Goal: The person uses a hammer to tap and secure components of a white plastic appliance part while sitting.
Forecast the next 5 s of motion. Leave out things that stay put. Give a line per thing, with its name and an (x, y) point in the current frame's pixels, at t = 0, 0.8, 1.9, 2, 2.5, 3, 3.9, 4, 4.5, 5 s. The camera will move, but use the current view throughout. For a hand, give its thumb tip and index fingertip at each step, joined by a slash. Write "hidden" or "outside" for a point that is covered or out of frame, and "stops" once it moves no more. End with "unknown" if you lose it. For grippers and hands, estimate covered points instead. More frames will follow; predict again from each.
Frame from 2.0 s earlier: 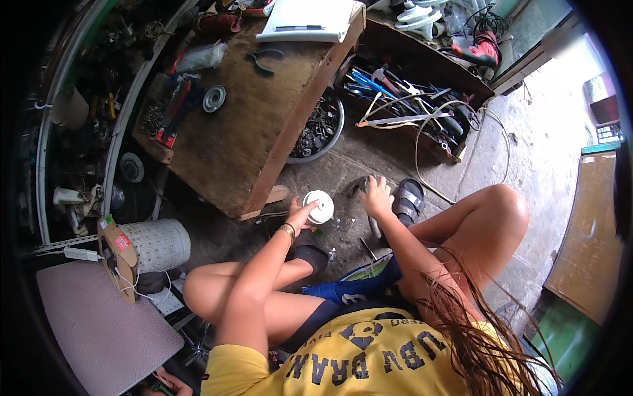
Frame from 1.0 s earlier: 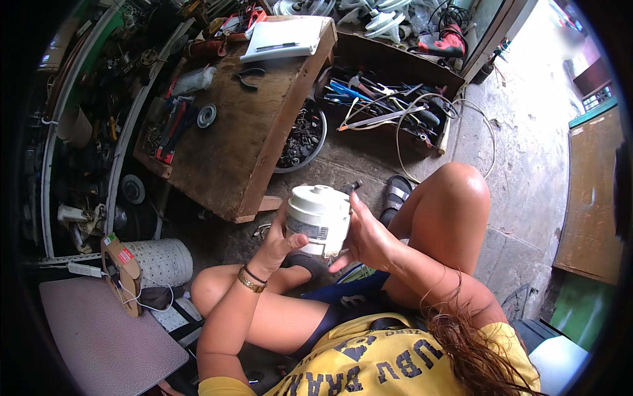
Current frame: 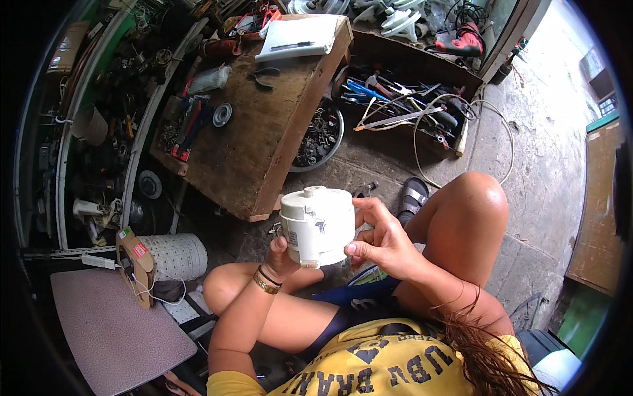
white plastic motor housing: (318, 226) (334, 224) (345, 224) (339, 227) (328, 210) stops
claw hammer: (367, 191) (367, 191) (367, 191) (367, 191) (367, 191) (367, 202) (343, 139) (346, 108) (325, 149) (327, 164)
left hand: (284, 239)/(322, 193) (284, 223)/(344, 217) (312, 244)/(317, 213) (309, 265)/(314, 196) (338, 229)/(308, 202) (342, 223)/(320, 202) (337, 228)/(316, 208) (339, 226)/(317, 207) stops
right hand: (345, 246)/(349, 203) (341, 258)/(348, 184) (354, 240)/(353, 193) (351, 249)/(352, 190) (353, 218)/(353, 184) (370, 222)/(381, 208) (358, 146)/(362, 162) (366, 124)/(359, 143) (343, 164)/(343, 173) (341, 184)/(344, 182)

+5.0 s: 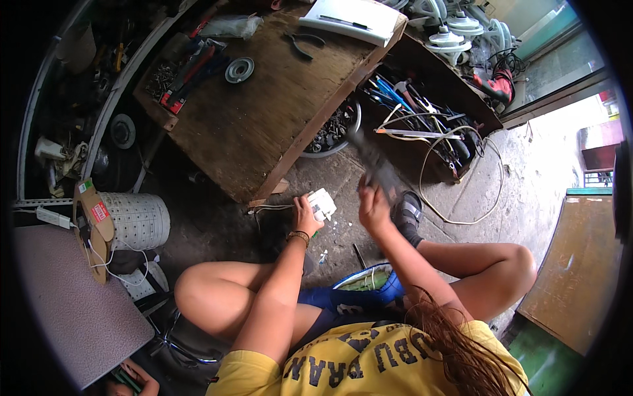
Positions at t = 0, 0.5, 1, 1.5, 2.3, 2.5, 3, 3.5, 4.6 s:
claw hammer: (375, 170) (363, 191) (357, 200) (345, 233) (390, 182) (400, 173) (408, 170) (418, 167) (358, 213)
thin metal chisel: (359, 256) (359, 256) (359, 256) (359, 256) (359, 216) (346, 201) (306, 196) (326, 200) hidden
left hand: (321, 220)/(308, 194) (320, 220)/(307, 195) (319, 220)/(307, 194) (313, 225)/(307, 191) (328, 212)/(314, 183) (343, 207)/(338, 186) (317, 199)/(315, 194) (332, 204)/(330, 200) (323, 207)/(328, 200)
right hand: (359, 187)/(360, 186) (345, 202)/(351, 199) (346, 206)/(352, 203) (348, 249)/(354, 236) (378, 206)/(386, 199) (377, 191)/(388, 188) (388, 182)/(392, 184) (403, 193)/(404, 186) (366, 233)/(369, 222)

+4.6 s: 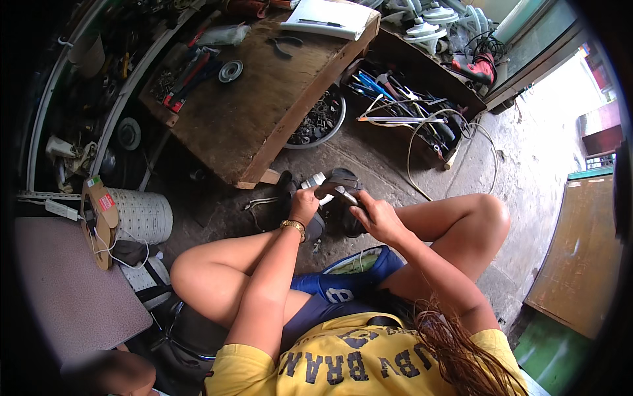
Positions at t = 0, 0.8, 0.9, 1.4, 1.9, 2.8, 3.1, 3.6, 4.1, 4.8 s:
claw hammer: (345, 193) (346, 133) (352, 130) (349, 192) (351, 182) (388, 160) (392, 153) (371, 163) (368, 171) (356, 86)
thin metal chisel: hidden (320, 192) (323, 190) (328, 193) (332, 196) (311, 174) (296, 175) (326, 163) (325, 171) (322, 179)
left hand: (317, 194)/(321, 187) (325, 194)/(327, 193) (327, 194)/(329, 193) (334, 197)/(334, 195) (333, 197)/(333, 194) (332, 195)/(320, 182) (328, 198)/(313, 176) (321, 175)/(322, 177) (329, 180)/(330, 175) (326, 188)/(328, 188)
right hand: (353, 211)/(356, 202) (349, 157)/(361, 157) (350, 153)/(359, 153) (358, 204)/(363, 200) (357, 186)/(367, 185) (385, 171)/(387, 178) (388, 165)/(389, 176) (374, 172)/(373, 170) (370, 180)/(371, 177) (349, 105)/(358, 100)

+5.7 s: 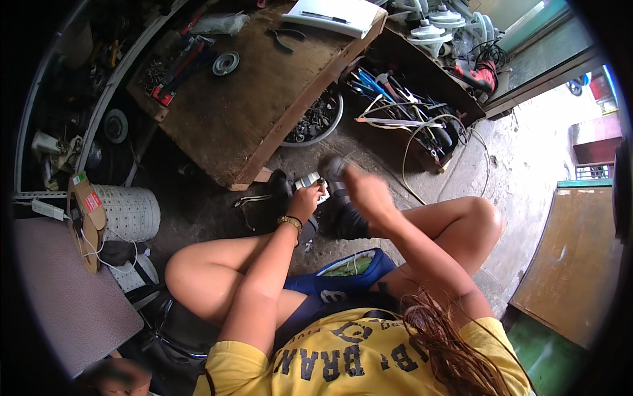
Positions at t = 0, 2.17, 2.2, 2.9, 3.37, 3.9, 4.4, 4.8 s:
claw hammer: (339, 171) (358, 193) (357, 190) (327, 162) (346, 152) (359, 160) (341, 157) (339, 169)
thin metal chisel: (319, 184) (334, 190) (335, 188) (320, 181) (322, 201) (315, 179) (319, 180) (323, 187)
left hand: (323, 192)/(324, 191) (312, 206)/(302, 175) (310, 206)/(302, 173) (324, 189)/(322, 185) (324, 202)/(320, 204) (320, 187)/(318, 184) (323, 187)/(323, 186) (326, 192)/(325, 191)
right hand: (346, 174)/(354, 169) (342, 200)/(350, 200) (344, 195)/(351, 196) (318, 171)/(327, 174) (343, 160)/(352, 163) (357, 167)/(362, 168) (345, 166)/(355, 164) (343, 170)/(353, 168)

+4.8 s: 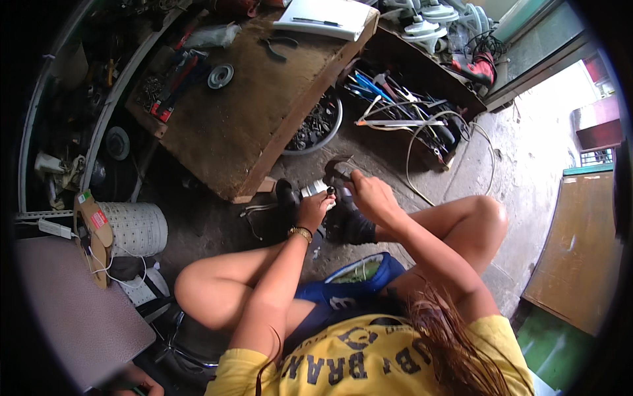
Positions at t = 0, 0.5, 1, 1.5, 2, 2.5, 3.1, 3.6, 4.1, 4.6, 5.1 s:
claw hammer: (342, 174) (349, 138) (376, 172) (353, 165) (335, 171) (332, 189) (355, 162) (339, 186) (339, 192) (351, 199) (352, 197)
thin metal chisel: (328, 192) (323, 196) (345, 221) (304, 193) (317, 195) (318, 196) (317, 203) (317, 200) (321, 202) (326, 205) (323, 210)
left hand: (331, 197)/(330, 197) (328, 199)/(326, 200) (341, 220)/(344, 216) (319, 195)/(315, 196) (327, 197)/(324, 198) (328, 198)/(325, 199) (326, 203)/(324, 203) (326, 202)/(322, 199) (329, 200)/(324, 199) (330, 207)/(327, 206) (328, 210)/(328, 210)
right hand: (346, 175)/(356, 172) (347, 155)/(357, 153) (374, 180)/(381, 185) (353, 175)/(361, 173) (338, 186)/(347, 182) (340, 199)/(348, 193) (354, 177)/(364, 174) (343, 198)/(351, 192) (345, 205)/(354, 199) (355, 213)/(360, 207) (357, 210)/(362, 202)

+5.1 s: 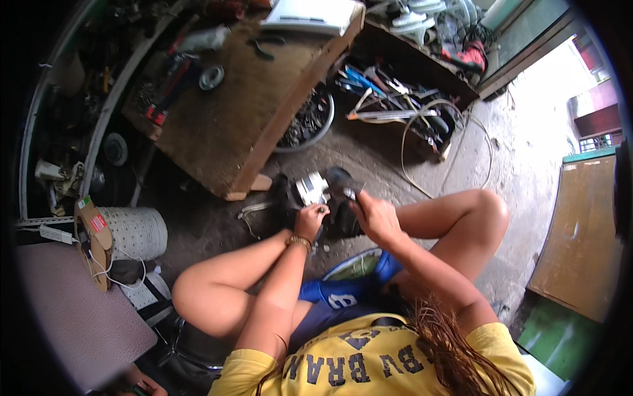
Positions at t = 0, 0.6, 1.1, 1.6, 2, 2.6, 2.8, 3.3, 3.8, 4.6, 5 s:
claw hammer: (347, 192) (374, 166) (379, 162) (365, 163) (358, 153) (349, 156) (341, 156) (354, 135) (337, 186) (365, 173) (386, 170)
thin metal chisel: (321, 209) (286, 182) (303, 170) (306, 162) (313, 167) (314, 172) (311, 178) (317, 183) (314, 186) (311, 173) (294, 171)
left hand: (326, 209)/(326, 208) (315, 194)/(300, 178) (313, 194)/(297, 170) (308, 169)/(305, 170) (319, 172)/(323, 171) (319, 179)/(320, 176) (318, 183)/(319, 180) (321, 186)/(321, 185) (321, 188)/(317, 187) (315, 181)/(311, 179) (318, 192)/(302, 172)
right hand: (353, 205)/(358, 197) (369, 176)/(374, 175) (375, 171)/(380, 172) (364, 174)/(370, 173) (357, 165)/(362, 159) (352, 168)/(356, 160) (344, 167)/(351, 165) (340, 153)/(346, 144) (343, 199)/(349, 192) (359, 183)/(368, 185) (375, 179)/(383, 178)

